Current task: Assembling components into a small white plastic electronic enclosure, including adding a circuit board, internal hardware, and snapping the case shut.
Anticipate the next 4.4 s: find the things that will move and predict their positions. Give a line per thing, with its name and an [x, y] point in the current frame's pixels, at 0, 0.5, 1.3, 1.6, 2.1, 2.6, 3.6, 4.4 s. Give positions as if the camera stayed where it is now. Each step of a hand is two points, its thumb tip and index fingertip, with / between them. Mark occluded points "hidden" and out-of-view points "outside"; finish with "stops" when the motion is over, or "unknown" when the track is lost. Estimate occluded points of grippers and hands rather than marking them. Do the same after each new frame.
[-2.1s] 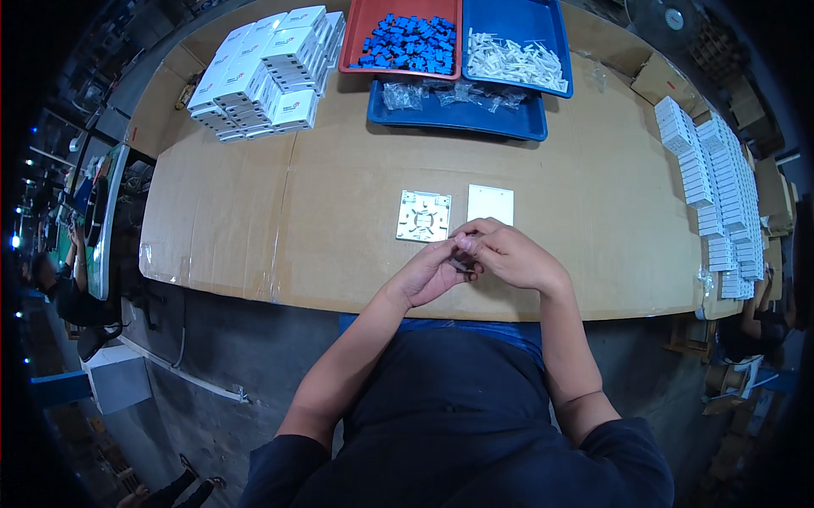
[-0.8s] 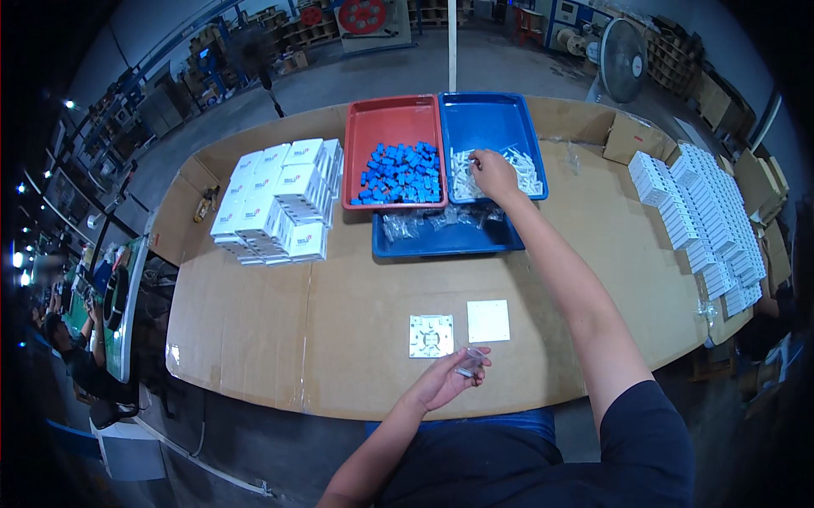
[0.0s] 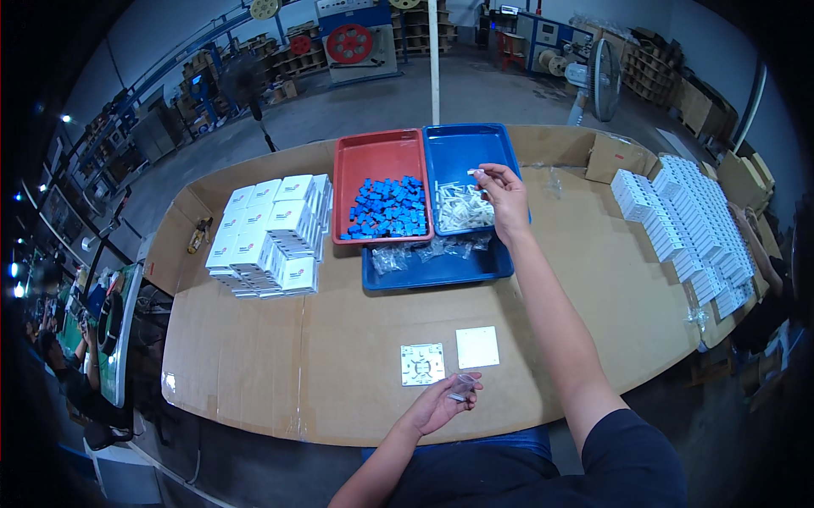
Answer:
small white plastic wall plug: [476, 171] [499, 242] [476, 374] [468, 385] hidden hidden hidden hidden
right hand: [477, 174]/[478, 169] [500, 246]/[495, 234] [485, 375]/[481, 369] [474, 380]/[471, 378] [470, 380]/[464, 384] [466, 379]/[461, 386] [504, 222]/[500, 218] [502, 181]/[500, 179]

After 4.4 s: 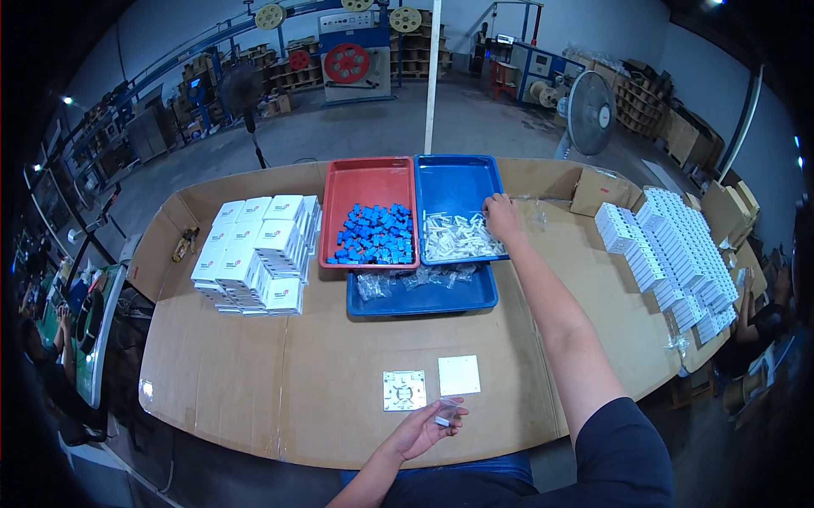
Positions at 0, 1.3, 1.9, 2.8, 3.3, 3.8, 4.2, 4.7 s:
thin white plastic sleeve: hidden [504, 297] [454, 388] [442, 407] hidden hidden hidden hidden
left hand: [436, 401]/[460, 402] [433, 410]/[450, 402] [419, 395]/[447, 391] [430, 403]/[452, 403] [435, 404]/[453, 406] [433, 404]/[438, 399] [423, 402]/[425, 396] [423, 403]/[424, 398]
right hand: [488, 212]/[486, 210] [510, 310]/[506, 298] [474, 384]/[468, 378] [451, 406]/[446, 404] [454, 407]/[454, 404] [444, 406]/[442, 387] [442, 400]/[440, 395] [443, 399]/[442, 396]

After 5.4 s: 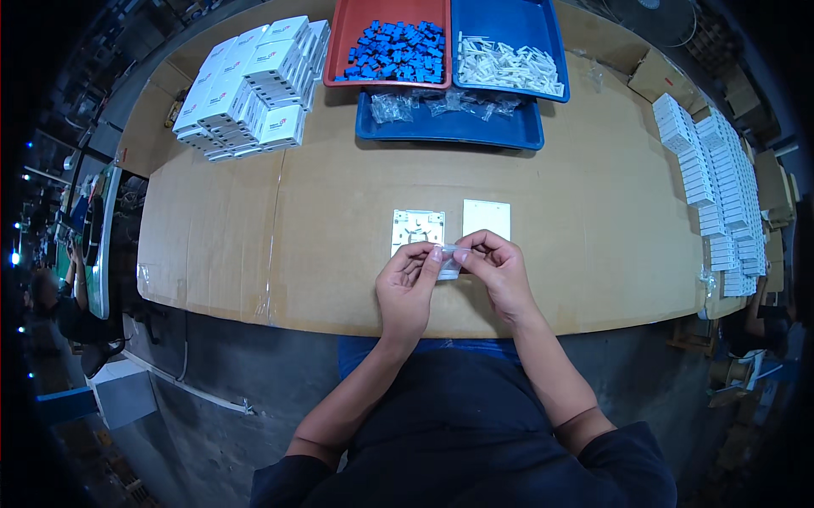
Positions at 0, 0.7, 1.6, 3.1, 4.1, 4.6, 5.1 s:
left hand: [434, 253]/[436, 248] [440, 260]/[441, 253] [440, 260]/[443, 252] [415, 248]/[438, 248] [438, 262]/[440, 258] [440, 266]/[437, 261] [429, 258]/[424, 249]

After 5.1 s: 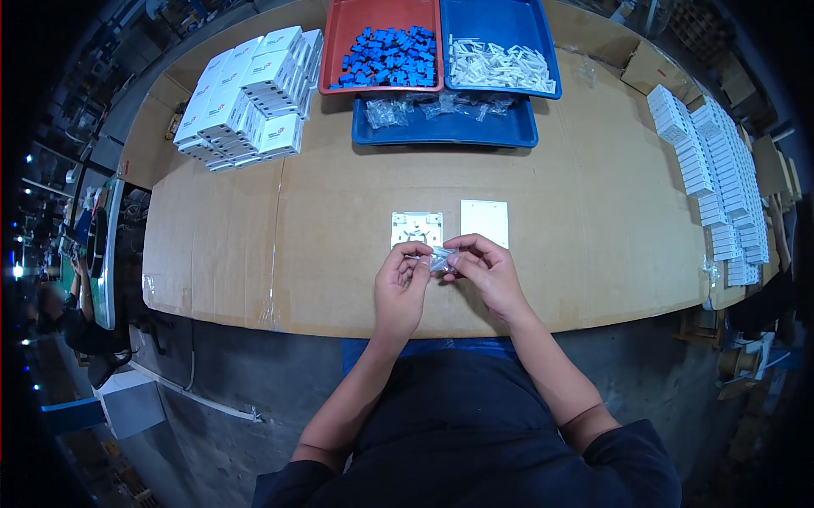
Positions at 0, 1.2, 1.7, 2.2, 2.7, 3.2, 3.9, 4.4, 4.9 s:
small clear plastic hardware bag: [439, 260] [423, 240] [420, 245] [419, 252] [423, 254] [425, 243] stops
left hand: [428, 259]/[423, 250] [409, 245]/[406, 235] [404, 245]/[402, 239] [405, 259]/[406, 246] [416, 278]/[418, 253] [425, 275]/[403, 225] [431, 269]/[401, 216] stops
right hand: [451, 259]/[445, 246] [441, 241]/[439, 230] [437, 250]/[441, 244] [436, 263]/[438, 254] [438, 261]/[437, 254] [450, 219]/[447, 210] [382, 40]/[384, 32] [376, 41]/[375, 33] [405, 22]/[409, 13]

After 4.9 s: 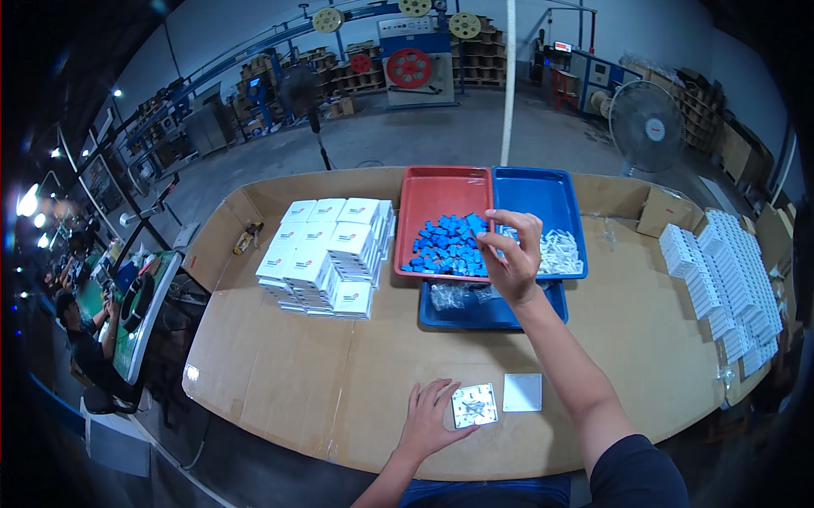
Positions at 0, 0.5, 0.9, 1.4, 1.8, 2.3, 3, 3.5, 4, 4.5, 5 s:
blue plastic connector: [491, 226] [515, 298] [520, 355] [517, 386] [512, 382] [506, 369] [515, 378] [475, 386] [462, 393] stops
right hand: [479, 236]/[485, 235] [519, 311]/[526, 287] [523, 369]/[535, 338] [520, 399]/[533, 368] [516, 393]/[528, 364] [528, 370]/[511, 350] [531, 386]/[514, 362] [480, 394]/[479, 378] [468, 401]/[466, 388] stops

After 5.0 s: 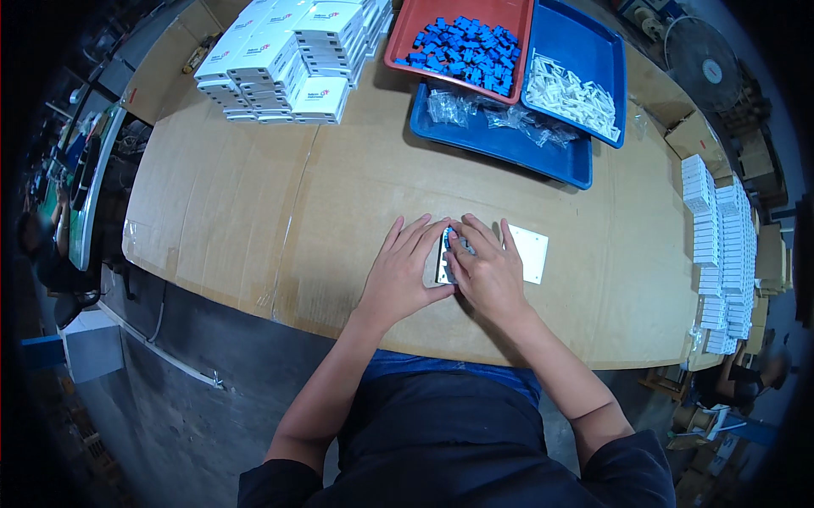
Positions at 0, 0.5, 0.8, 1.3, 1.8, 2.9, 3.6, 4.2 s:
small clear plastic hardware bag: hidden [468, 261] [468, 260] [470, 261] [437, 267] [459, 296] [474, 308] [470, 311]
white square enclosure base: [452, 259] [468, 259] [467, 257] [469, 257] [440, 273] [459, 303] [474, 312] [473, 314]
white square enclosure lid: [527, 254] [527, 254] [527, 254] [535, 267] [541, 252] [564, 270] [548, 304] [513, 307]
blue plastic connector: [450, 236] [457, 235] [457, 233] [456, 231] [466, 283] [477, 317] [490, 327] [489, 327]
left hand: [452, 286]/[448, 223] [455, 287]/[446, 222] [467, 292]/[444, 232] [470, 291]/[446, 235] [399, 249]/[445, 234] [426, 271]/[478, 283] [445, 278]/[494, 287] [441, 279]/[488, 281]
right hand: [454, 257]/[453, 238] [484, 247]/[481, 237] [527, 270]/[535, 261] [526, 279]/[528, 250] [547, 241]/[551, 233] [582, 246]/[543, 218] [539, 273]/[503, 247] [484, 301]/[470, 269]

